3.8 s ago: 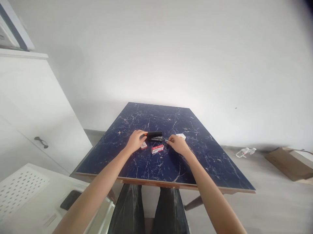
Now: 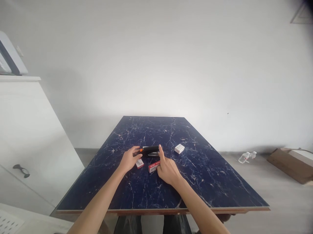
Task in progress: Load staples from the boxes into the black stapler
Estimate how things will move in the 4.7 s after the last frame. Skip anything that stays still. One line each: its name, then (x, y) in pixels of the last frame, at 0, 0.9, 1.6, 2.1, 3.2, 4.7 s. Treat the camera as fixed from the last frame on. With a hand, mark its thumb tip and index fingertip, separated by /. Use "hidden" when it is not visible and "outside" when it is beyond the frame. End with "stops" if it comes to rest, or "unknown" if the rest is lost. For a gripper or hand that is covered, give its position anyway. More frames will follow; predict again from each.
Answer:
black stapler: (150, 151) (151, 151) (151, 151) (151, 151) (151, 151) (159, 154)
red and white staple box: (140, 163) (141, 163) (140, 164) (145, 168) (144, 165) (148, 163)
red and white staple box: (154, 166) (156, 162) (151, 162) (145, 173) (144, 172) (148, 168)
left hand: (141, 155)/(140, 147) (143, 169)/(141, 149) (141, 170)/(142, 150) (144, 174)/(144, 151) (139, 150)/(140, 146) (149, 169)/(146, 165)
right hand: (162, 166)/(161, 146) (164, 162)/(161, 158) (151, 165)/(154, 161) (149, 174)/(147, 164) (158, 154)/(156, 150) (164, 151)/(160, 148)

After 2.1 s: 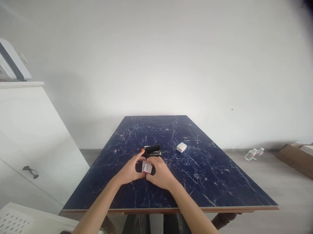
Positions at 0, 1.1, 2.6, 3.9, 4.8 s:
black stapler: (152, 150) (152, 150) (160, 153) stops
red and white staple box: (147, 167) (146, 164) (150, 162) (153, 157) (154, 158)
red and white staple box: (147, 173) (146, 172) (150, 168) (154, 164) (154, 165)
small white box: (181, 148) (181, 148) (181, 148) (181, 148) (167, 139)
left hand: (146, 174)/(145, 150) (140, 150)/(141, 145) (150, 169)/(147, 164) (156, 169)/(155, 146) (147, 150)/(146, 137)
right hand: (150, 173)/(148, 164) (159, 153)/(157, 149) (165, 150)/(162, 147) (164, 147)/(163, 153) (165, 141)/(168, 135)

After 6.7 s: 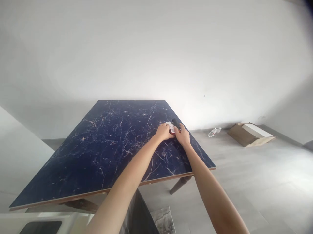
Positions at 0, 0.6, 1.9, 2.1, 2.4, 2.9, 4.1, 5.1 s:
left hand: (174, 137)/(169, 128) (137, 130)/(136, 122) (129, 132)/(128, 129) (129, 132)/(128, 129) (130, 132)/(126, 124) (130, 133)/(131, 124) (135, 139)/(137, 138) (135, 137)/(136, 134)
right hand: (175, 127)/(177, 124) (147, 133)/(146, 124) (140, 131)/(143, 133) (140, 131)/(142, 133) (139, 130)/(141, 128) (129, 136)/(127, 125) (130, 137)/(127, 130) (130, 136)/(126, 128)

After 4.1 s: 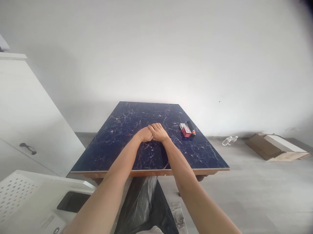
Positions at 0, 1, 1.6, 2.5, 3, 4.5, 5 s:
black stapler: (191, 128) (191, 128) (191, 128) (171, 124) (135, 121) (124, 126) (124, 130)
red and white staple box: (186, 129) (186, 129) (186, 129) (168, 128) (132, 126) (117, 127) (119, 126)
red and white staple box: (186, 134) (186, 134) (186, 134) (167, 131) hidden hidden hidden
small white box: (182, 125) (182, 125) (182, 125) (164, 125) (130, 123) (122, 123) (125, 123)
left hand: (154, 136)/(155, 135) (154, 133)/(155, 132) (136, 123)/(136, 123) (139, 129)/(138, 123) (128, 126)/(128, 123) (119, 131)/(119, 125) (117, 130)/(117, 124)
right hand: (151, 133)/(149, 127) (151, 132)/(148, 125) (166, 125)/(164, 123) (168, 132)/(173, 122) (131, 127)/(137, 120) (131, 130)/(132, 123) (135, 131)/(134, 126)

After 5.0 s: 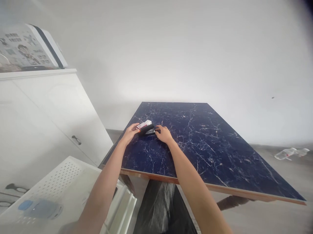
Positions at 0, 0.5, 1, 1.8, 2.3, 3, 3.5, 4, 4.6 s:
red and white staple box: (141, 125) (142, 126) (142, 126) (142, 126) (136, 122) (145, 123) (156, 141) (157, 141) (150, 130)
silver strip of staples: hidden hidden hidden (157, 129) (158, 124) (157, 122) (161, 124) (161, 124) hidden
left hand: (140, 130)/(140, 124) (138, 128)/(139, 125) (139, 128)/(140, 127) (138, 130)/(138, 128) (133, 123)/(132, 121) (140, 126)/(139, 124) (147, 133)/(148, 133) (158, 145)/(159, 136) (151, 137)/(152, 125)
right hand: (157, 131)/(156, 127) (161, 130)/(158, 127) (161, 132)/(156, 130) (162, 128)/(158, 126) (162, 125)/(158, 124) (157, 124)/(155, 120) (162, 123)/(160, 122) (163, 124)/(162, 121) (154, 124)/(152, 128)

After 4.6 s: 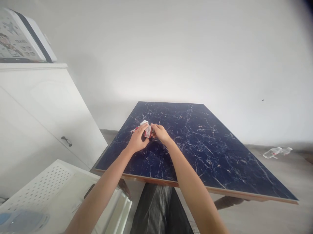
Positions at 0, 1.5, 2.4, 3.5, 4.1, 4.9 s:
left hand: (148, 138)/(150, 125) (146, 130)/(145, 126) (147, 132)/(147, 130) (147, 132)/(147, 130) (146, 132)/(146, 130) (143, 130)/(144, 127)
right hand: (151, 124)/(149, 129) (159, 129)/(161, 127) (159, 127)/(159, 126) (161, 128)/(158, 126) (158, 127)/(157, 127) (156, 128)/(157, 129)

